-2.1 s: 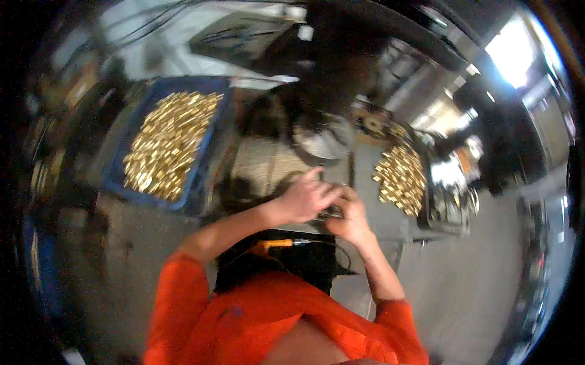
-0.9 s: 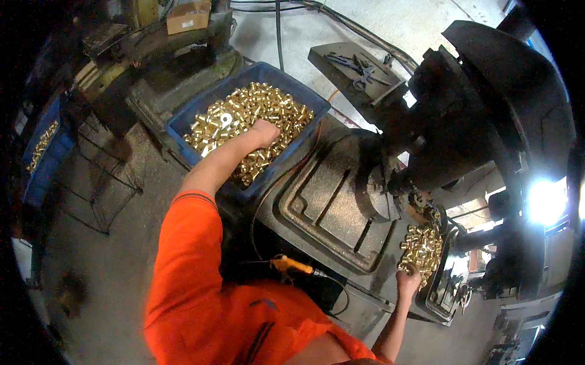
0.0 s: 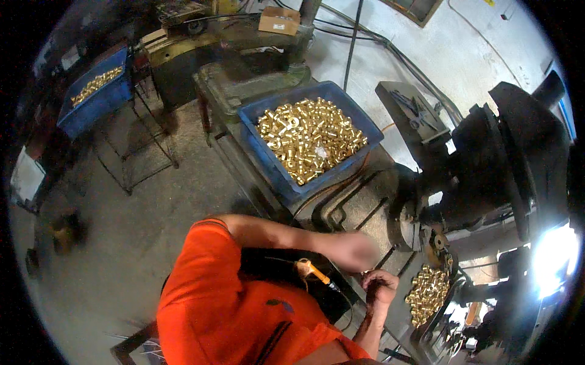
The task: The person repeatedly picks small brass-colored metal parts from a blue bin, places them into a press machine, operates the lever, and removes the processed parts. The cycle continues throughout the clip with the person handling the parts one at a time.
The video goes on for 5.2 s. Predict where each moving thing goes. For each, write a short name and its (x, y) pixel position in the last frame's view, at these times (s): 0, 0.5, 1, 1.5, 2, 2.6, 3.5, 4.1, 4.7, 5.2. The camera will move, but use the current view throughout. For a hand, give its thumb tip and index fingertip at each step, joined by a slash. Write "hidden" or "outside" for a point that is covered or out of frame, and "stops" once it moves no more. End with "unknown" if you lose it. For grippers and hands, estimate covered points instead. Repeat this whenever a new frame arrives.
press feed lever: hidden hidden hidden (511, 208) (466, 261) (500, 239) (515, 214) stops
small brass fitting: (367, 271) (373, 265) (391, 224) (390, 223) (391, 223) (400, 219) (382, 212) (388, 263) (420, 276) (428, 268)
left hand: (368, 267)/(374, 260) (375, 253)/(375, 257) (396, 219)/(391, 218) (396, 217)/(390, 216) (396, 216)/(391, 215) (392, 225)/(400, 221) (386, 217)/(394, 211) (392, 268)/(400, 262) (342, 201)/(355, 188) (302, 130)/(304, 124)
right hand: (372, 282)/(367, 276) (379, 291)/(379, 280) (416, 300)/(416, 289) (539, 218)/(538, 210) (452, 313)/(449, 317) (534, 260)/(528, 263) (446, 301)/(466, 286) (373, 271)/(381, 261) (415, 281)/(421, 276) (418, 273)/(421, 272)

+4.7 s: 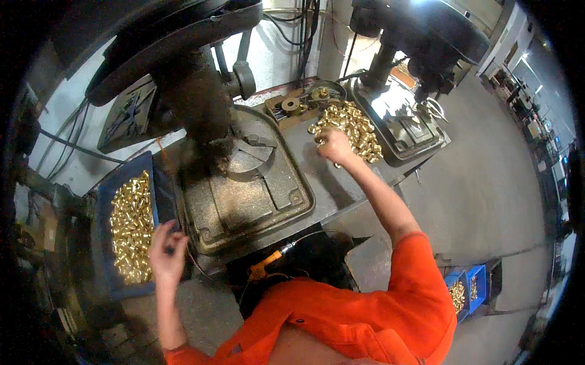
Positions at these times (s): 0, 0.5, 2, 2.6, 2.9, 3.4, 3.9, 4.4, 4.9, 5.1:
press feed lever: (245, 41) (245, 41) (245, 41) (245, 41) (245, 41) (248, 48) (253, 57) (260, 71) (265, 118) (269, 94)
small brass fitting: (321, 141) (317, 127) hidden hidden hidden hidden hidden hidden hidden hidden
small brass fitting: hidden hidden (246, 236) (251, 255) (263, 247) (232, 172) (237, 171) (236, 173) (236, 171) (236, 168)
left hand: (184, 238)/(174, 221) (131, 237)/(128, 231) (242, 246)/(238, 231) (240, 257)/(244, 244) (253, 246)/(260, 244) (226, 168)/(228, 170) (233, 165)/(233, 168) (230, 167)/(230, 170) stops
right hand: (323, 150)/(322, 140) (317, 142)/(319, 136) (261, 247)/(253, 250) (270, 255)/(267, 257) (286, 249)/(276, 251) (315, 207)/(306, 204) (295, 39)/(287, 37) (390, 46)/(375, 48) (363, 170)/(365, 162) (369, 89)/(369, 99)

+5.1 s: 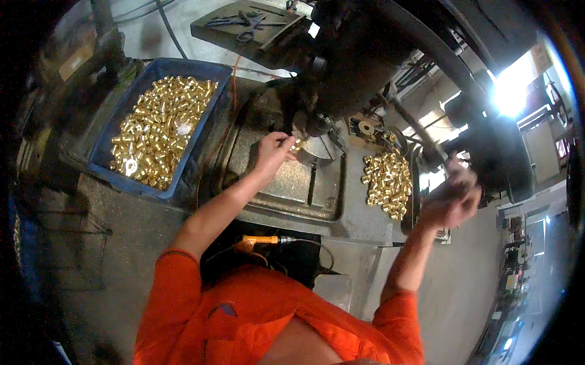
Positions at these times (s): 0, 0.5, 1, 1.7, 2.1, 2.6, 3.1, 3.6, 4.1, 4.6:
small brass fitting: (297, 145) (298, 141) (296, 147) (306, 189) (376, 171) hidden hidden hidden hidden hidden
small brass fitting: hidden hidden hidden hidden hidden hidden (191, 127) (287, 224) (290, 172) (294, 150)
left hand: (293, 139)/(289, 139) (293, 151)/(298, 144) (291, 150)/(298, 141) (307, 186)/(317, 170) (167, 132)/(174, 119) (184, 143)/(184, 139) (187, 126)/(187, 134) (285, 202)/(286, 227) (292, 164)/(292, 169) (295, 140)/(292, 142)
right hand: (465, 178)/(456, 182) (467, 176)/(464, 185) (438, 213)/(452, 190) (351, 188)/(349, 177) (371, 178)/(378, 173) (375, 215)/(375, 204) (365, 220)/(362, 202) (312, 240)/(301, 240) (341, 215)/(332, 206) (413, 151)/(405, 136)

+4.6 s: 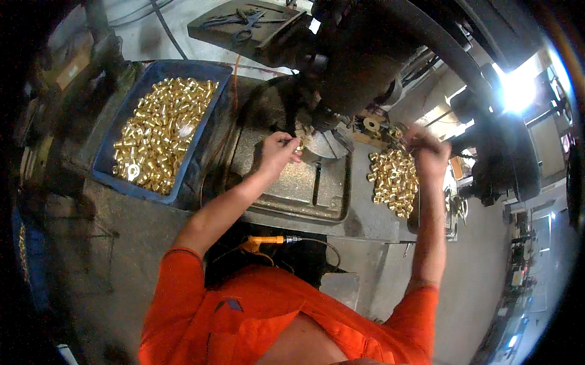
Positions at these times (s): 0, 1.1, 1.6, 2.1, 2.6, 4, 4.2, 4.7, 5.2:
press feed lever: hidden (423, 130) (432, 120) (408, 132) (399, 58) hidden hidden hidden hidden
small brass fitting: (299, 149) (300, 144) (303, 139) (299, 142) (329, 207) hidden hidden hidden hidden
small brass fitting: hidden hidden hidden hidden hidden (198, 143) (264, 196) (287, 231) (297, 228)
left hand: (299, 138)/(296, 140) (296, 136)/(294, 139) (297, 150)/(302, 142) (294, 148)/(298, 140) (324, 204)/(338, 192) (194, 145)/(200, 140) (256, 190)/(266, 197) (290, 218)/(287, 233) (298, 218)/(299, 224)
right hand: (420, 149)/(412, 134) (467, 192)/(459, 192) (489, 173)/(483, 175) (441, 195)/(449, 192) (323, 215)/(323, 201) (354, 222)/(347, 199) (298, 236)/(282, 214) (309, 246)/(299, 241) (316, 233)/(307, 235)

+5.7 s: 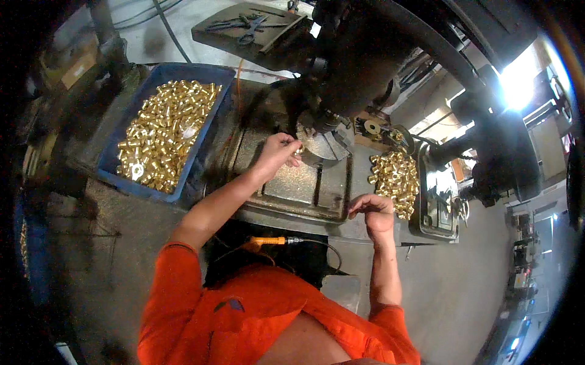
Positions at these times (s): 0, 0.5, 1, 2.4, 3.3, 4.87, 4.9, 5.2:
press feed lever: hidden (435, 55) (409, 145) (428, 140) hidden hidden hidden hidden
small brass fitting: (299, 150) (300, 148) (302, 150) (297, 146) (403, 167) hidden hidden hidden
small brass fitting: hidden hidden hidden hidden hidden (299, 217) (300, 217) (299, 171)
left hand: (299, 142)/(297, 145) (305, 139)/(299, 141) (304, 140)/(297, 141) (298, 151)/(301, 142) (206, 146)/(210, 135) (298, 211)/(299, 217) (299, 210)/(300, 216) (300, 165)/(299, 167)
right hand: (368, 217)/(354, 207) (476, 53)/(471, 46) (433, 221)/(429, 218) (452, 206)/(463, 188) (398, 172)/(401, 169) (314, 228)/(305, 225) (316, 226)/(307, 224) (351, 214)/(339, 206)

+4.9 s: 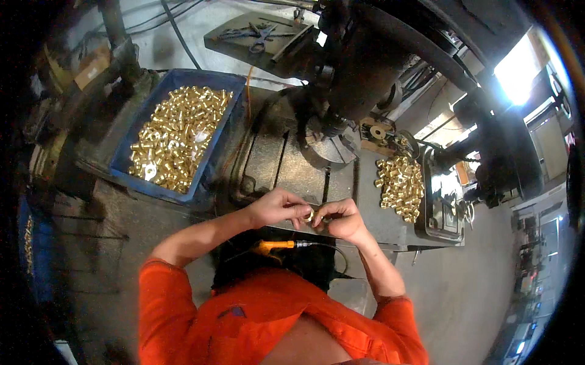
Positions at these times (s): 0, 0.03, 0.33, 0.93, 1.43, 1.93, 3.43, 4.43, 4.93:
press feed lever: hidden hidden hidden (427, 74) (422, 141) (433, 119) (400, 67) hidden hidden
small brass fitting: (309, 216) (310, 217) (308, 173) (312, 150) (313, 151) (309, 149) (343, 196) hidden hidden
left hand: (308, 210)/(309, 216) (309, 209)/(310, 215) (309, 167)/(308, 169) (312, 146)/(307, 146) (313, 146)/(307, 148) (309, 147)/(303, 141) (332, 205)/(340, 195) (206, 127)/(207, 120) (215, 119)/(216, 114)
right hand: (323, 227)/(315, 225) (325, 225)/(316, 223) (358, 214)/(347, 206) (447, 75)/(449, 64) (452, 209)/(448, 206) (489, 145)/(480, 154) (342, 215)/(339, 203) (394, 224)/(394, 216) (394, 236)/(393, 226)

